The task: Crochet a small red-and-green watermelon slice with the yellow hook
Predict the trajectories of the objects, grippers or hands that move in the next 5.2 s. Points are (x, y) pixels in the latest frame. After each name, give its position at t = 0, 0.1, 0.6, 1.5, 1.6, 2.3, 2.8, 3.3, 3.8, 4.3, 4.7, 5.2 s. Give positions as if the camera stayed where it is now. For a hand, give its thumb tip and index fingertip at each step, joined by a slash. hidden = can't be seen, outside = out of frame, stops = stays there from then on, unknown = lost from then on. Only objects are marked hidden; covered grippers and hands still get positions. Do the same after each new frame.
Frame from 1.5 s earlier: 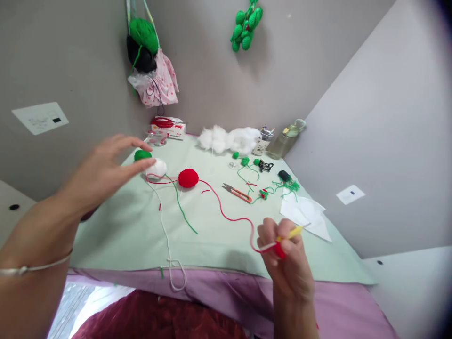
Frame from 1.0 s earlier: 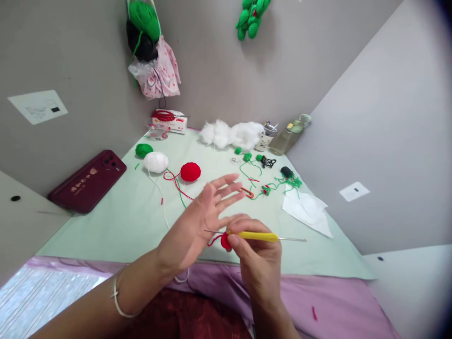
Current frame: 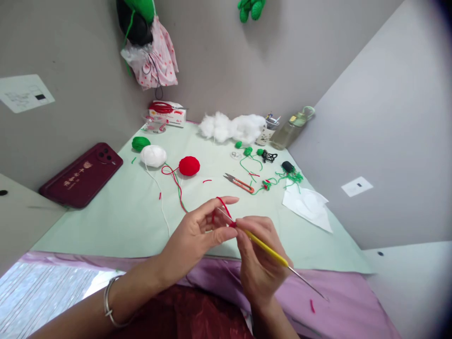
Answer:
yellow crochet hook: (267, 250) (266, 242) (260, 228) (299, 236) (297, 236) (233, 223) (237, 223) (239, 224) (240, 226) (248, 226) (260, 234) (262, 277)
small red crochet piece: (232, 225) (234, 225) (230, 227) (279, 238) (276, 240) (217, 238) (219, 239) (220, 239) (223, 248) (226, 243) (225, 232) (228, 233)
white yarn strand: (162, 209) (162, 209) (162, 209) (173, 253) (168, 235) (205, 206) (214, 214) (211, 226) (212, 229) (215, 210) (219, 213) (227, 216)
left hand: (239, 225)/(237, 200) (240, 225)/(236, 199) (238, 225)/(231, 198) (178, 243)/(176, 247) (171, 226)/(167, 232) (207, 225)/(210, 230) (208, 232)/(216, 233) (212, 230)/(218, 233) (216, 203)/(227, 196) (218, 209)/(224, 210) (230, 221)/(229, 206) (236, 233)/(236, 208)
right hand: (237, 228)/(239, 221) (238, 225)/(238, 220) (233, 221)/(234, 219) (286, 232)/(288, 240) (278, 234)/(280, 241) (215, 229)/(213, 224) (214, 229)/(215, 233) (216, 229)/(216, 233) (217, 236)/(218, 240) (224, 231)/(224, 236) (230, 226)/(228, 225) (236, 236)/(233, 232)

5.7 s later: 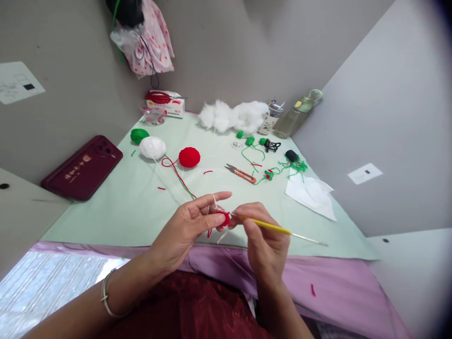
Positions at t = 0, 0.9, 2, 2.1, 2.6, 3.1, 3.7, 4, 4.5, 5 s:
yellow crochet hook: (270, 227) (274, 232) (268, 216) (266, 211) (279, 214) (288, 250) (276, 217) (273, 214) (284, 223) (290, 253)
left hand: (230, 213)/(231, 193) (227, 208)/(229, 194) (234, 221)/(232, 198) (233, 219)/(233, 200) (230, 218)/(233, 201) (228, 217)/(229, 199) (225, 212)/(228, 199) (226, 213)/(230, 202) stops
right hand: (244, 219)/(236, 214) (247, 218)/(237, 212) (249, 211)/(242, 212) (253, 207)/(244, 210) (263, 212)/(251, 216) (253, 235)/(242, 228) (259, 213)/(247, 216) (261, 210)/(248, 216) (265, 218)/(251, 220) (252, 235)/(241, 230)

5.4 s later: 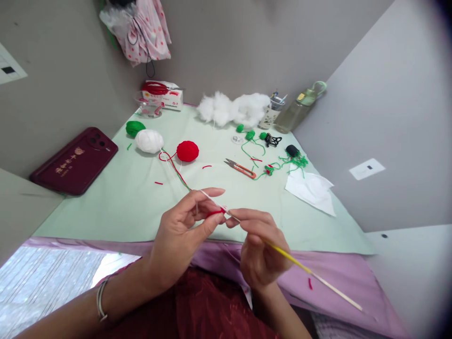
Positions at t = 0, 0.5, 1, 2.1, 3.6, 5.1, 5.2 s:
yellow crochet hook: (284, 253) (277, 243) (267, 217) (280, 242) (274, 216) (287, 224) (287, 225)
small red crochet piece: (219, 212) (221, 215) (232, 219) (225, 217) stops
left hand: (224, 214)/(223, 195) (231, 216)/(227, 192) (218, 202)/(229, 195) (219, 209)/(229, 196) (230, 216)/(232, 188) (227, 214)/(228, 192) (228, 214)/(228, 193)
right hand: (252, 234)/(240, 227) (247, 225)/(234, 221) (246, 212)/(237, 213) (245, 226)/(233, 222) (255, 211)/(245, 212) (265, 219)/(252, 218) (264, 220)/(251, 219)

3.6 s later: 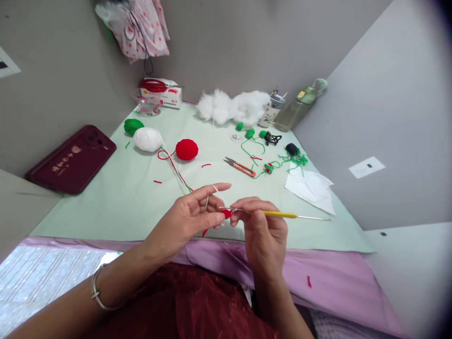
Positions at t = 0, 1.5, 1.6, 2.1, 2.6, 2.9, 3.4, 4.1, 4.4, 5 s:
yellow crochet hook: (274, 215) (286, 223) (287, 224) (284, 242) (286, 218) (290, 229) (286, 259) (275, 258) (271, 229) (269, 211)
left hand: (229, 214)/(231, 187) (226, 212)/(227, 190) (227, 213)/(228, 191) (228, 214)/(230, 195) (228, 213)/(230, 192) (228, 213)/(230, 193) (229, 211)/(228, 194) (232, 212)/(229, 193) (235, 218)/(231, 192) (227, 212)/(230, 197)
right hand: (255, 209)/(244, 210) (265, 217)/(252, 217) (263, 218)/(250, 217) (251, 226)/(239, 222) (266, 213)/(253, 215) (266, 221)/(250, 220) (245, 235)/(236, 226) (245, 230)/(234, 223) (245, 218)/(234, 215) (250, 212)/(238, 217)

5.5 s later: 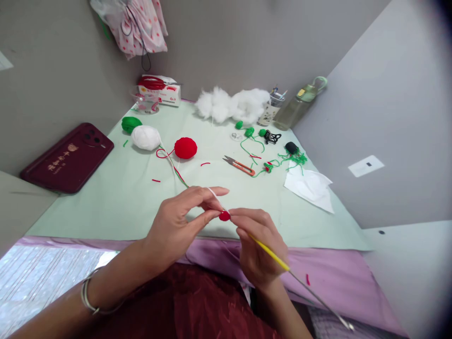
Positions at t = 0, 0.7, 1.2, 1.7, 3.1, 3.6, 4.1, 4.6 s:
yellow crochet hook: (270, 253) (261, 261) (284, 225) (269, 226) (289, 222) (282, 229) (275, 244) (286, 224)
left hand: (225, 208)/(232, 197) (234, 216)/(231, 193) (226, 210)/(227, 187) (232, 211)/(232, 190) (227, 206)/(226, 203) (228, 208)/(224, 207) (229, 210)/(227, 202) (230, 210)/(228, 202)
right hand: (238, 228)/(229, 220) (230, 231)/(230, 218) (260, 216)/(248, 214) (238, 216)/(229, 211) (261, 212)/(252, 211) (251, 216)/(241, 213) (242, 223)/(233, 218) (259, 215)/(250, 214)

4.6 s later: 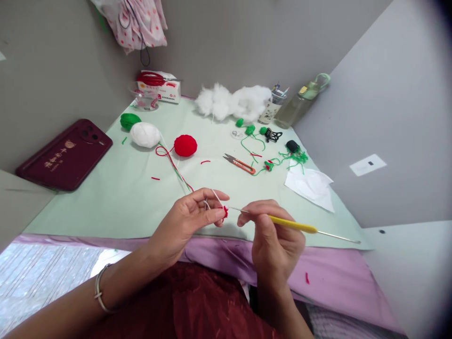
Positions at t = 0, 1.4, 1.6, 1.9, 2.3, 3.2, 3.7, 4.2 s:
yellow crochet hook: (288, 223) (269, 209) (270, 213) (277, 216) (274, 218) (263, 203) (264, 201) (267, 203)
small red crochet piece: (225, 213) (226, 226) (226, 226) (226, 223) (228, 218) (235, 220) (245, 217) (235, 214)
left hand: (231, 208)/(229, 200) (233, 222)/(235, 188) (232, 222)/(230, 183) (232, 220)/(232, 186) (233, 218)/(229, 185) (218, 207)/(224, 183) (224, 206)/(233, 195) (236, 213)/(235, 190)
right hand: (260, 214)/(251, 213) (255, 210)/(249, 217) (254, 216)/(246, 222) (258, 216)/(248, 221) (250, 212)/(243, 212) (257, 204)/(253, 211) (261, 199)/(257, 204) (255, 200)/(249, 203)

